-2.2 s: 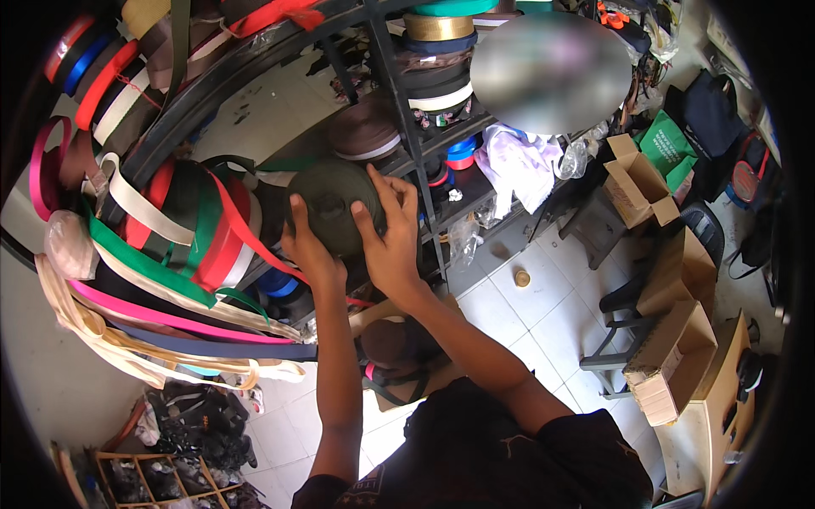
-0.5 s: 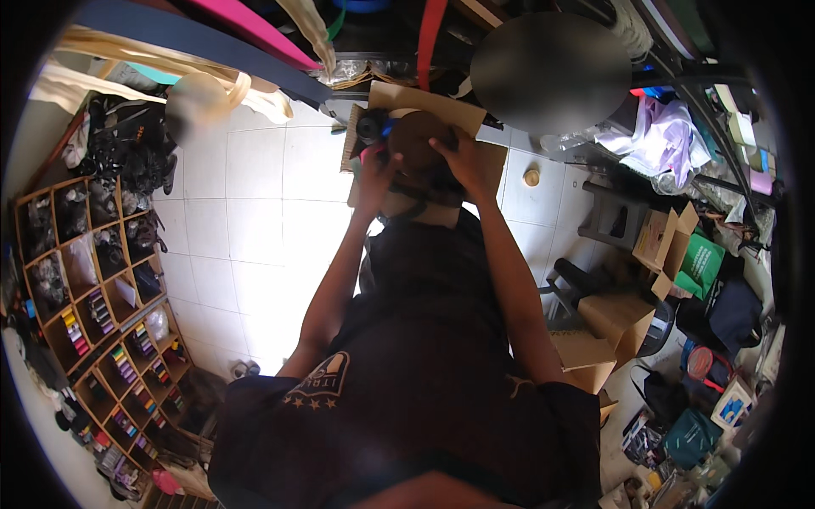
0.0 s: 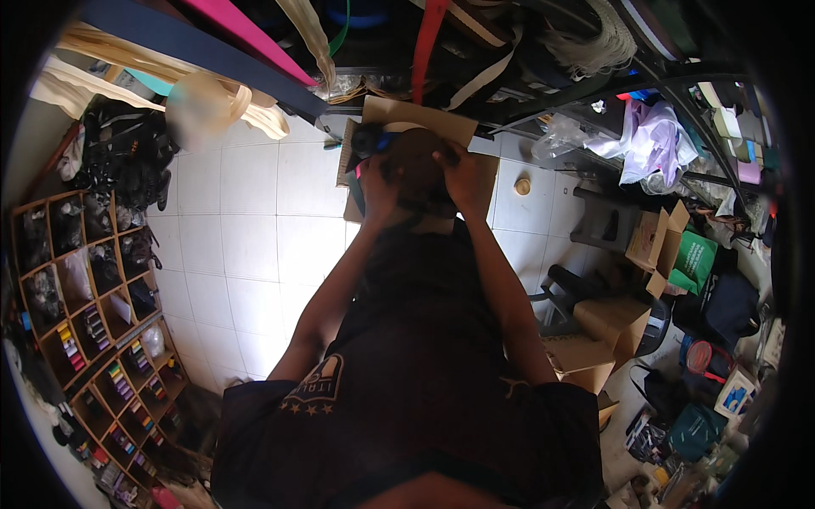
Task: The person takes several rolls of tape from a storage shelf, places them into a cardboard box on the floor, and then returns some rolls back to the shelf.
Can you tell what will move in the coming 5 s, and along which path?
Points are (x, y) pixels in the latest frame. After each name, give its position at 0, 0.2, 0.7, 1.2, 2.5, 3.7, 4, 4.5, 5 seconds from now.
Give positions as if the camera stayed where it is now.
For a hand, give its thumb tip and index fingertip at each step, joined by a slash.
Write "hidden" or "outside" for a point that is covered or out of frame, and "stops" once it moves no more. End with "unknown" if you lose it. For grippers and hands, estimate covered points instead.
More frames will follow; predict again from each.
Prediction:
brown webbing roll: (415, 159) (411, 161) (441, 176) (531, 178) (636, 231) (770, 312) hidden hidden hidden
left hand: (399, 169)/(383, 156) (394, 173)/(380, 159) (437, 177)/(425, 124) (469, 131)/(461, 109) (527, 147)/(511, 95) (638, 119)/(615, 42) (667, 34)/outside unknown
right hand: (437, 155)/(447, 143) (426, 156)/(437, 140) (460, 173)/(461, 135) (557, 133)/(557, 108) (602, 180)/(601, 158) (688, 172)/(677, 140) (689, 115)/(701, 102) (634, 1)/(682, 19) (637, 2)/(682, 23)

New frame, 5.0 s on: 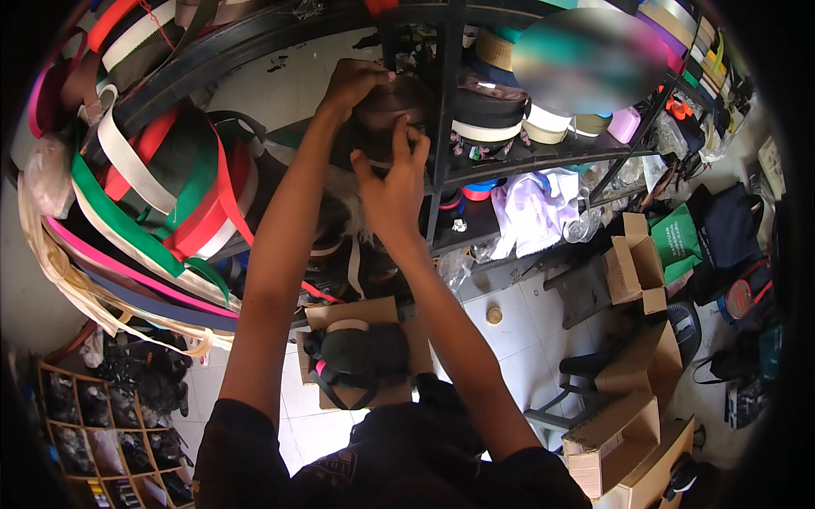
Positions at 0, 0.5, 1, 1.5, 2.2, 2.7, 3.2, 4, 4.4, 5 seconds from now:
dark green webbing roll: (348, 351) (348, 351) (349, 347) (342, 350) (265, 366) (198, 370) (227, 389) (396, 457) outside outside
left hand: (397, 78)/(393, 79) (334, 129)/(338, 130) (345, 358)/(330, 353) (330, 365)/(324, 357) (274, 358)/(271, 337) (192, 361)/(196, 340) (210, 370)/(226, 348) (341, 441)/(356, 405) (411, 498)/(410, 471) outside
right hand: (356, 155)/(406, 118) (398, 255)/(405, 240) (359, 343)/(367, 325) (354, 341)/(360, 325) (274, 345)/(260, 320) (223, 322)/(223, 280) (254, 361)/(258, 321) (442, 439)/(439, 397) (476, 480)/(485, 450) outside/(493, 504)

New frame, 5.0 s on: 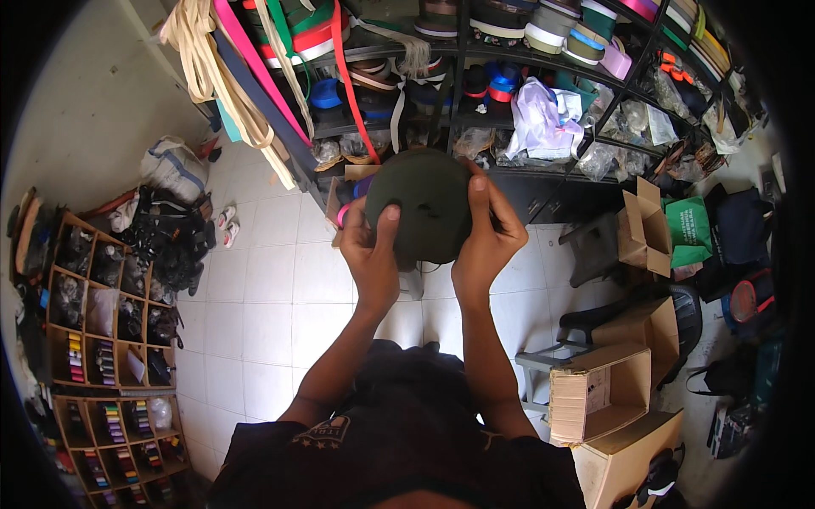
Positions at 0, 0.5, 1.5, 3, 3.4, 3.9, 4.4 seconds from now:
dark green webbing roll: (419, 206) (364, 234) (354, 252) (391, 153) (381, 140) (403, 135) (410, 118)
left hand: (391, 206)/(387, 195) (323, 207)/(342, 202) (337, 220)/(349, 217) (375, 138)/(381, 140) (369, 123)/(372, 125) (384, 119)/(387, 124) (381, 111)/(389, 118)
right hand: (471, 177)/(475, 163) (399, 185)/(402, 174) (375, 209)/(372, 197) (401, 123)/(402, 118) (386, 111)/(389, 111) (409, 105)/(408, 108) (429, 103)/(435, 98)

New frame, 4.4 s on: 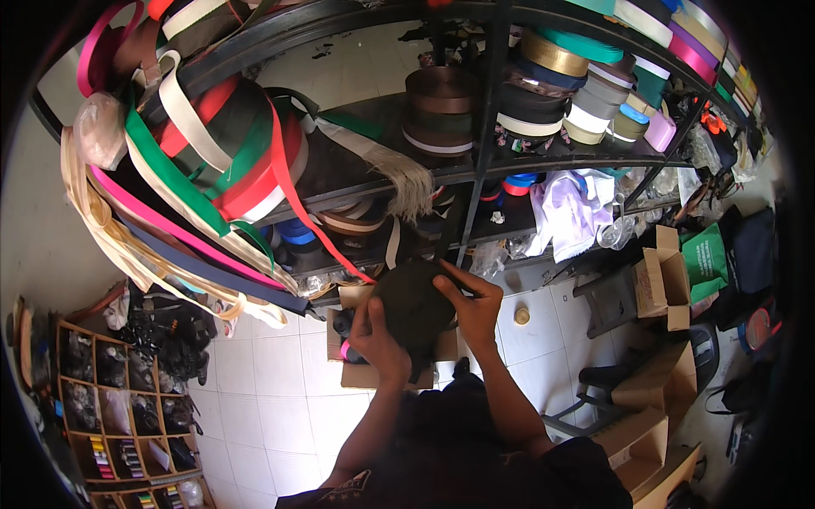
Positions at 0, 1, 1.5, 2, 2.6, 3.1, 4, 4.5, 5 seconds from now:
dark green webbing roll: (414, 303) (428, 310) (436, 295) (433, 296) (418, 268) (415, 310) (428, 333) (406, 302) (402, 299)
left hand: (372, 299)/(384, 295) (410, 279)/(411, 278) (395, 275)/(401, 275) (410, 271)/(413, 275) (381, 268)/(390, 261) (392, 274)/(402, 276) (401, 307)/(411, 293) (362, 279)/(370, 273) (386, 260)/(395, 262)
right hand: (438, 280)/(444, 260) (432, 268)/(430, 258) (457, 256)/(452, 244) (449, 254)/(450, 245) (455, 247)/(460, 232) (424, 271)/(424, 256) (438, 293)/(438, 279) (440, 274)/(440, 261) (419, 254)/(421, 243)

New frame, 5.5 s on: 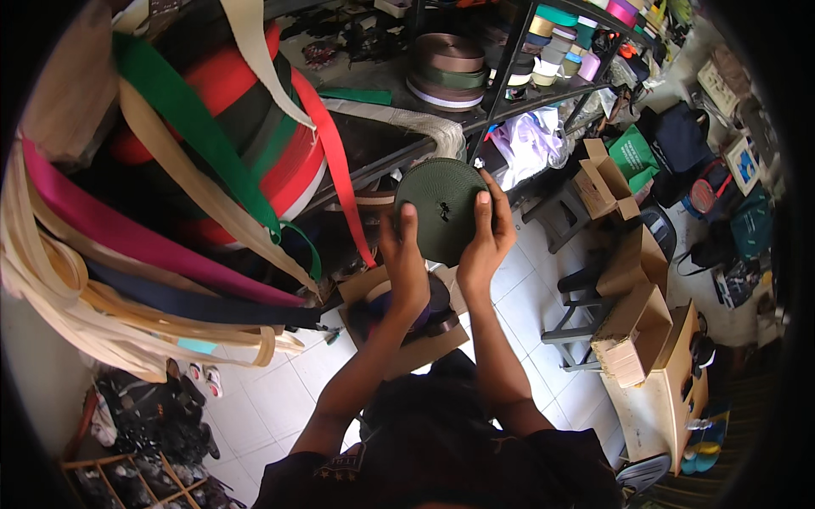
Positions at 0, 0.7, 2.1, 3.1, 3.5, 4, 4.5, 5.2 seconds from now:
dark green webbing roll: (442, 211) (427, 106) hidden hidden (444, 48) hidden hidden hidden
purple webbing roll: (382, 303) (382, 303) (382, 303) (408, 306) (440, 253) (449, 28) (476, 23) hidden
left hand: (399, 207)/(404, 201) (442, 125)/(412, 116) (456, 59)/(439, 56) (406, 316)/(387, 313) (419, 261)/(402, 250) (425, 23)/(395, 18) (483, 43)/(445, 15) (425, 240)/(420, 236)
right hand: (485, 192)/(483, 174) (469, 129)/(481, 108) (481, 65)/(487, 63) (415, 304)/(419, 284) (454, 246)/(452, 229) (451, 79)/(478, 51) (463, 71)/(500, 42) (442, 287)/(444, 268)

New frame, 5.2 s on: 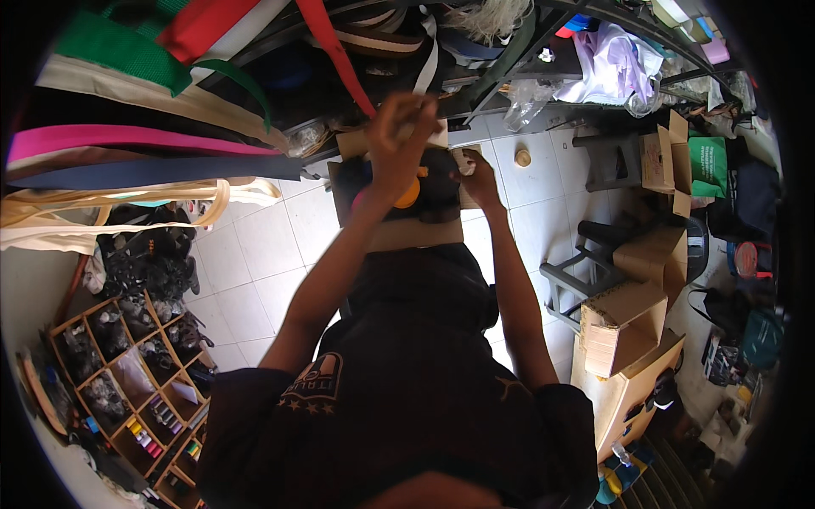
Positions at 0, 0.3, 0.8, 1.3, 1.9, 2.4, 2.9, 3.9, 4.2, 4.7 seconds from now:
dark navy webbing roll: (438, 176) (431, 172) (435, 172) (436, 183) (498, 115) hidden hidden hidden hidden hidden
small orange webbing roll: (406, 193) (400, 186) (401, 188) (395, 196) (401, 201) (416, 212) (416, 212) (392, 193) (395, 193) (402, 196)
left hand: (434, 110)/(430, 103) (406, 204)/(382, 170) (406, 207)/(391, 171) (400, 214)/(385, 179) (468, 142)/(446, 109) unknown
right hand: (452, 171)/(462, 151) (432, 189)/(439, 157) (439, 178)/(458, 154) (441, 189)/(453, 164) (513, 134)/(519, 119) unknown

